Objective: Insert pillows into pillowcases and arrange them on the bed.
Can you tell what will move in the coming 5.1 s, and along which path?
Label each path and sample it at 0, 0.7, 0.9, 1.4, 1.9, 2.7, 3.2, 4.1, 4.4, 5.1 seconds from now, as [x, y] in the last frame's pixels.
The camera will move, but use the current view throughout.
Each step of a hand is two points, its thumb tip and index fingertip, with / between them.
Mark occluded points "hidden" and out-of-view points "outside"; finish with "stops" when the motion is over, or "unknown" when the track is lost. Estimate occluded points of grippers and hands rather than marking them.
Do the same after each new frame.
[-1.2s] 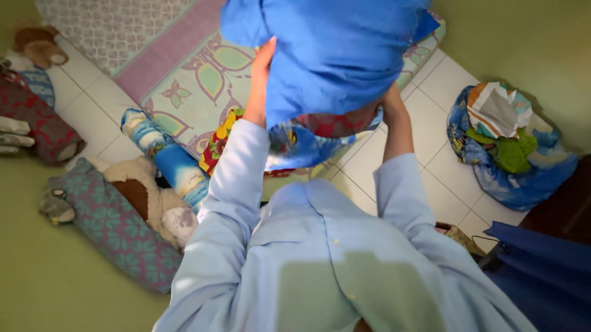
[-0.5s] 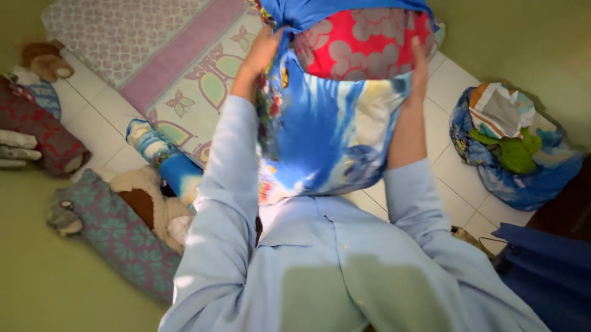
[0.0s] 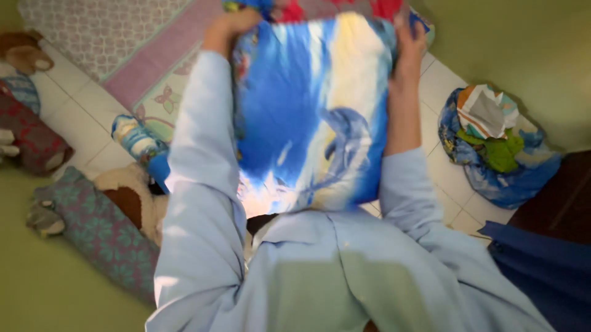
pillow in blue dolphin-print pillowcase: [316, 97] [303, 100] [292, 107] [263, 108] [270, 104] [264, 110] [266, 119] [266, 118] [268, 124] [256, 128]
left hand: [267, 18]/[270, 25] [277, 57]/[281, 55] [259, 69]/[260, 61] [231, 110]/[216, 100] [268, 136]/[263, 123] [234, 121]/[229, 110] [283, 142]/[283, 124] [282, 148]/[285, 131] [282, 151]/[284, 140] [251, 139]/[247, 123]
right hand: [404, 22]/[412, 16] [347, 3]/outside [325, 59]/[332, 63] [287, 117]/[292, 104] [283, 129]/[293, 113] [283, 125]/[283, 123] [301, 116]/[301, 107] [290, 107]/[294, 103] [286, 136]/[287, 135] [276, 154]/[281, 136]

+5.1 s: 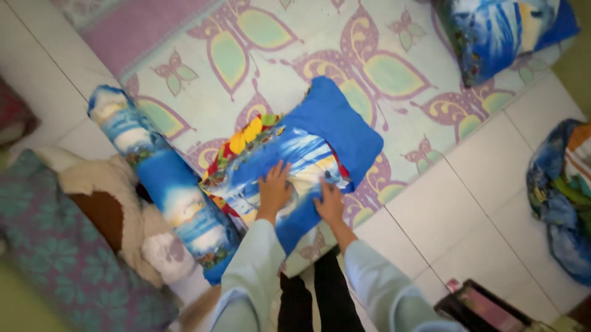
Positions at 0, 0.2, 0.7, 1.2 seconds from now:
pillow in blue dolphin-print pillowcase: [294, 164] [292, 170] [307, 202] [390, 257]
left hand: [288, 184]/[286, 161] [278, 189]/[266, 176] [276, 204]/[269, 200] [310, 259]/[282, 226]
right hand: [313, 198]/[324, 176] [314, 204]/[336, 199] [337, 195]/[352, 181] [409, 274]/[424, 257]

